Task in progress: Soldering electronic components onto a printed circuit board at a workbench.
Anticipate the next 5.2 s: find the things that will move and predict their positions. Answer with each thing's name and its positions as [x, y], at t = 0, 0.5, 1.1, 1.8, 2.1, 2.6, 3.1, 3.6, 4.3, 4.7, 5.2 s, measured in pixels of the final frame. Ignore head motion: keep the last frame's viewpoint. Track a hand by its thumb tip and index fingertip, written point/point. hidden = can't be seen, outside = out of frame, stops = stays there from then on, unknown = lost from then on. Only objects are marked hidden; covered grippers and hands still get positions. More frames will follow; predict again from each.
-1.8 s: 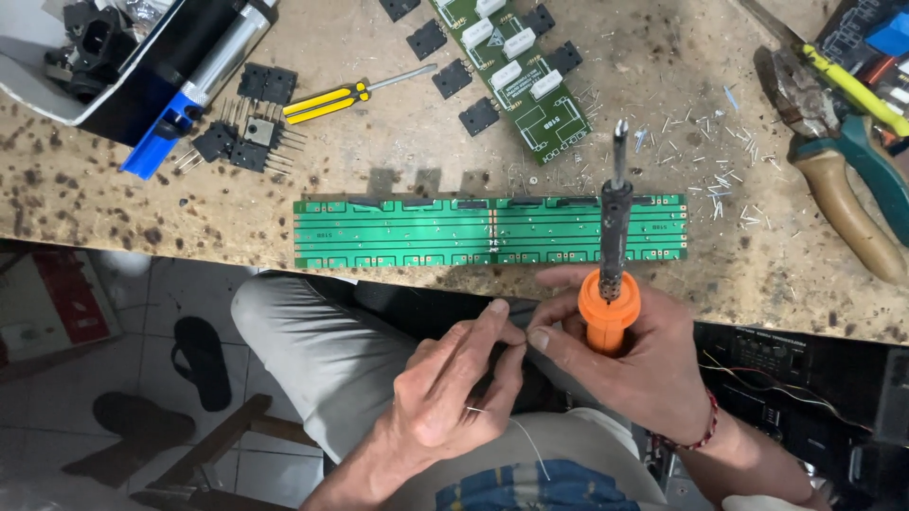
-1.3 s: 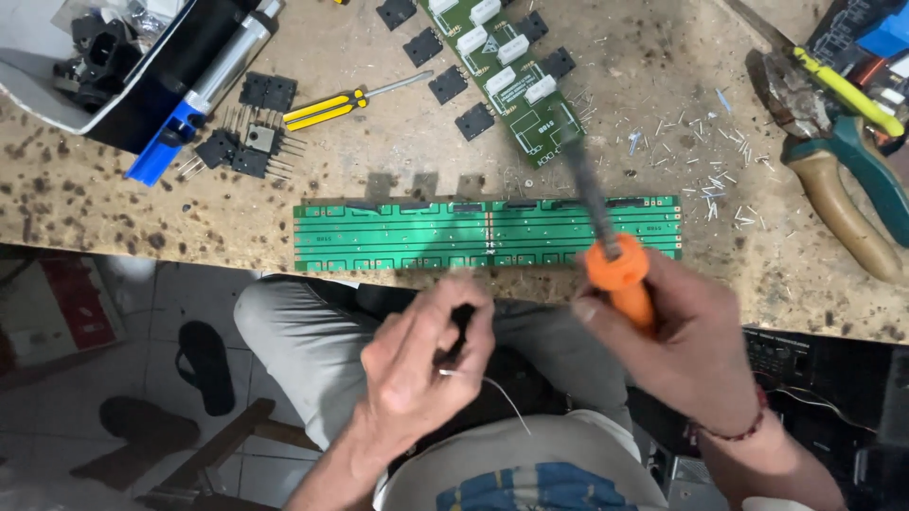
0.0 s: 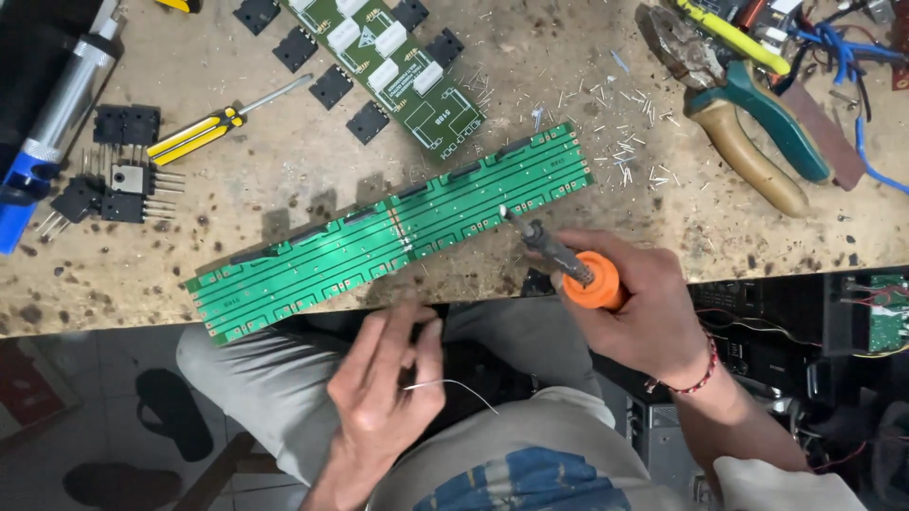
orange-handled soldering iron: [587, 277] [666, 247] [712, 221] [704, 214] [708, 217] [703, 217] [704, 215] [706, 214] [702, 211] [702, 211] [688, 207]
thin silver solder wire: [457, 383] [541, 356] [542, 356] [542, 343] [542, 337] [543, 326] [544, 319] [542, 333] [535, 355] [536, 355] [508, 330]
left hand: [431, 318]/[420, 302] [526, 306]/[517, 279] [499, 318]/[532, 284] [528, 291]/[528, 255] [510, 287]/[541, 240] [515, 279]/[506, 240] [521, 274]/[515, 232] [500, 300]/[530, 256] [523, 310]/[519, 282] [523, 306]/[520, 281] [491, 291]/[462, 261]
right hand: [565, 282]/[552, 241] [605, 265]/[589, 234] [638, 242]/[635, 205] [632, 242]/[629, 205] [639, 242]/[633, 209] [639, 244]/[634, 200] [632, 244]/[628, 207] [633, 243]/[629, 206] [628, 241]/[626, 205] stops

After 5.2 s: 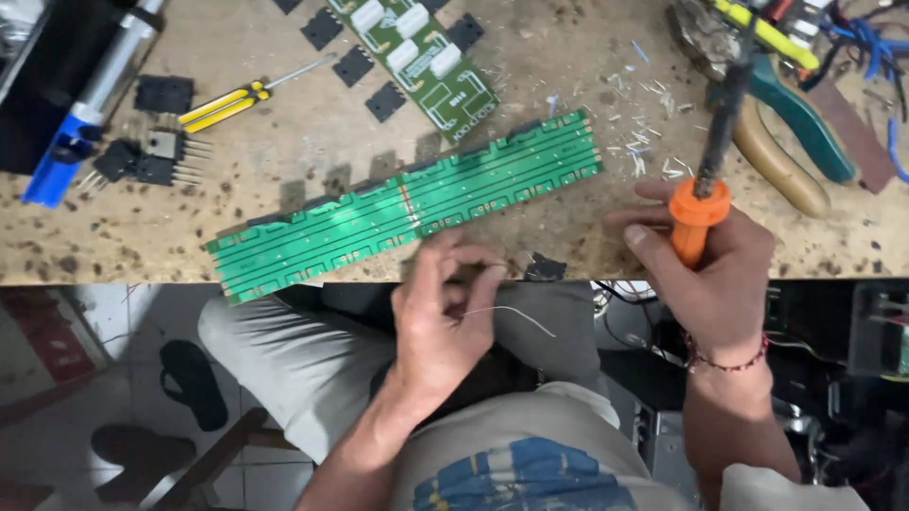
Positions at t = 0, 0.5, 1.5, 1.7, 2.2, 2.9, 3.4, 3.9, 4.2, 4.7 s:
orange-handled soldering iron: [702, 197] [706, 207] [703, 212] [703, 211] [705, 207] [703, 211] [704, 211] [535, 281] [520, 294] [561, 270]
thin silver solder wire: [511, 309] [536, 335] [541, 331] [540, 333] [538, 303] [528, 337] [529, 322] [500, 311] [481, 304] [446, 292]
left hand: [497, 270]/[470, 238] [531, 288]/[512, 265] [522, 285]/[501, 234] [528, 286]/[511, 247] [513, 273]/[492, 251] [515, 292]/[489, 273] [513, 294]/[476, 264] [458, 307]/[427, 291] [452, 311]/[414, 306] [459, 296]/[437, 298]
right hand: [634, 229]/[634, 192] [636, 234]/[636, 196] [636, 236]/[637, 196] [636, 235]/[638, 196] [633, 233]/[635, 193] [634, 236]/[638, 195] [631, 238]/[633, 202] [472, 320]/[467, 277] [455, 323]/[452, 287] [474, 296]/[481, 263]

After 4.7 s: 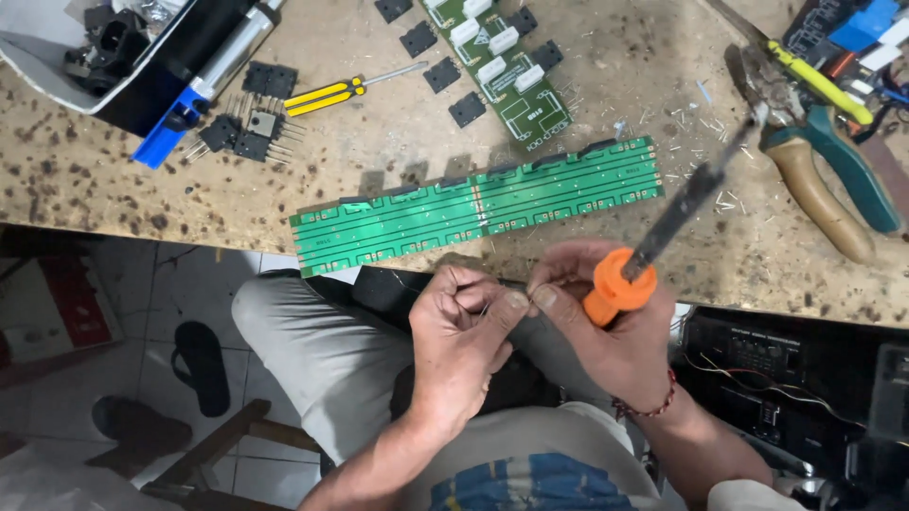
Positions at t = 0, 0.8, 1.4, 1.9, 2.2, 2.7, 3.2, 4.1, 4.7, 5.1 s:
orange-handled soldering iron: [626, 275] [636, 272] [616, 268] [659, 249] [651, 253] [640, 231] [633, 230] stops
thin silver solder wire: [508, 287] [532, 344] [513, 333] [484, 265] [492, 250] [494, 242] [488, 240] [488, 243] [487, 241] [469, 246]
left hand: [519, 292]/[495, 293] [511, 314]/[446, 287] [503, 299]/[449, 269] [461, 231]/[426, 206] [466, 215]/[432, 204] [469, 210]/[434, 204] [469, 210]/[433, 198] [470, 209]/[435, 199] [472, 215]/[434, 203] [460, 229]/[400, 197]
right hand: [540, 292]/[548, 262] [536, 285]/[560, 247] [527, 280]/[546, 248] [652, 293]/[654, 255] [677, 284]/[674, 230] [667, 253]/[663, 207] [667, 254]/[652, 200] [659, 257]/[651, 199] [655, 252]/[652, 201] [656, 256]/[655, 205]

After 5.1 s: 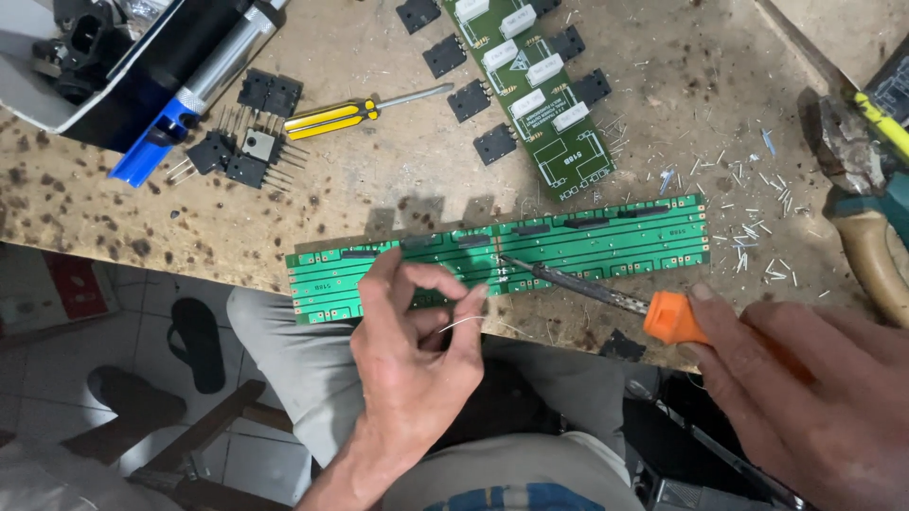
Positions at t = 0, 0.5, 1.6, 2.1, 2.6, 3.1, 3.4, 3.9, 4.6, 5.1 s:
orange-handled soldering iron: [665, 317] [664, 315] [665, 310] [663, 311] [669, 309] [663, 301] [661, 304] [669, 294] [668, 310] [670, 308]
thin silver solder wire: [481, 317] [461, 378] [461, 279] [461, 269] [442, 278] [392, 288] [391, 287] [391, 284] [415, 288] [403, 293]
left hand: [472, 292]/[408, 256] [426, 369]/[446, 327] [442, 285]/[418, 261] [447, 272]/[441, 299] [432, 281]/[429, 302] [381, 289]/[354, 301] [382, 286]/[340, 281] [382, 283]/[344, 277] [401, 294]/[366, 285] [383, 299]/[366, 324]
right hand: [694, 349]/[701, 294] [697, 360]/[697, 299] [703, 362]/[695, 293] [701, 357]/[692, 299] [706, 354]/[698, 297] [697, 350]/[691, 282] [695, 341]/[687, 280] [709, 334]/[700, 280] [702, 360]/[703, 298] [704, 363]/[705, 300]

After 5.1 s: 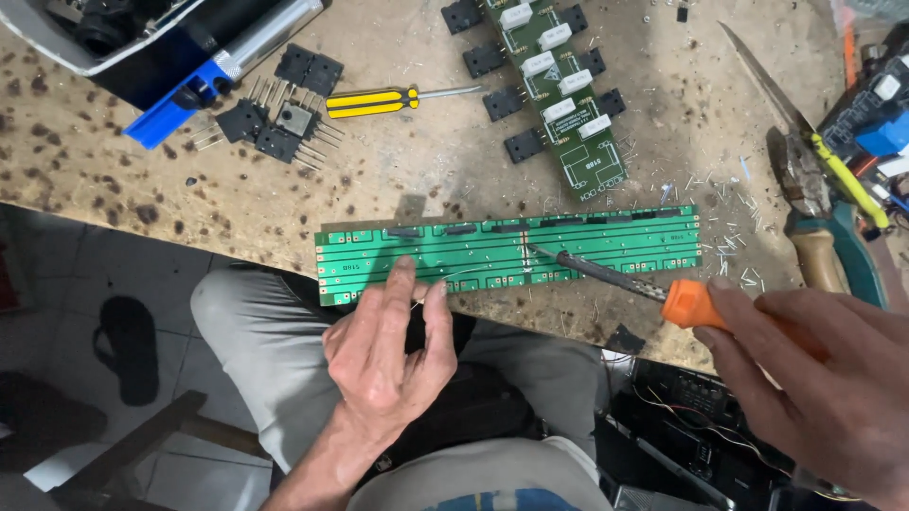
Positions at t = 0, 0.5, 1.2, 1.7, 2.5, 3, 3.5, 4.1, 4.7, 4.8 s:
thin silver solder wire: [457, 273] [458, 269] [450, 270] [450, 271] [488, 266] [502, 256] [508, 256] stops
left hand: [435, 278]/[421, 300] [433, 275]/[407, 277] [433, 277]/[402, 261] [434, 279]/[402, 259] [474, 272]/[442, 258] [489, 261]/[468, 245] [493, 261]/[473, 245] [493, 257]/[477, 242] [499, 259]/[481, 241] [501, 259]/[483, 241]

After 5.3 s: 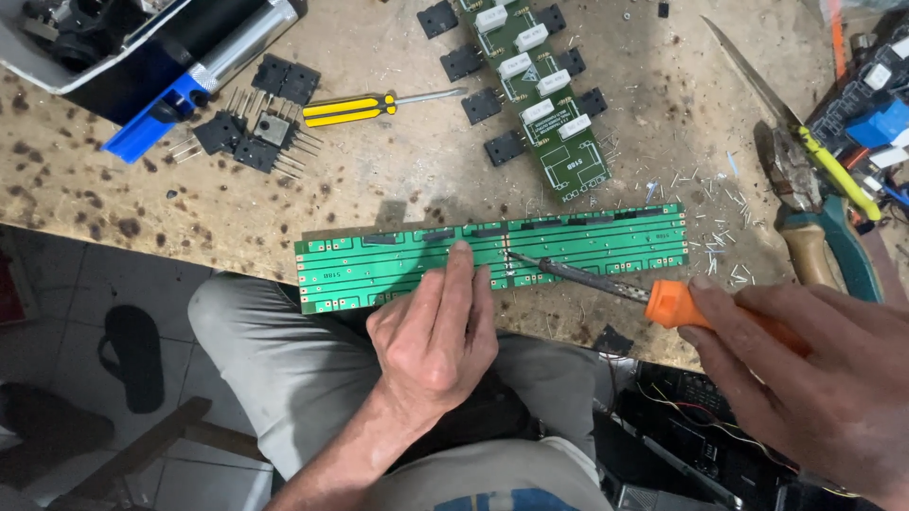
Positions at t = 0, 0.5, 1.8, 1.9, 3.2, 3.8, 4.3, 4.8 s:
orange-handled soldering iron: [665, 302] [671, 301] [686, 344] [691, 339] [664, 285] [663, 287] [656, 299] [661, 294]
thin silver solder wire: [490, 261] [488, 261] [606, 406] [603, 400] [475, 270] [484, 261] stops
left hand: [482, 265]/[465, 244] [482, 264]/[458, 244] [580, 425]/[597, 416] [556, 413]/[566, 422] [463, 276]/[467, 276] [472, 275]/[476, 276] stops
right hand: [694, 344]/[694, 291] [700, 342]/[701, 292] [626, 379]/[642, 354] [642, 374]/[655, 347] [693, 313]/[692, 269] [690, 315]/[692, 276] [688, 343]/[700, 296] [699, 338]/[699, 291]

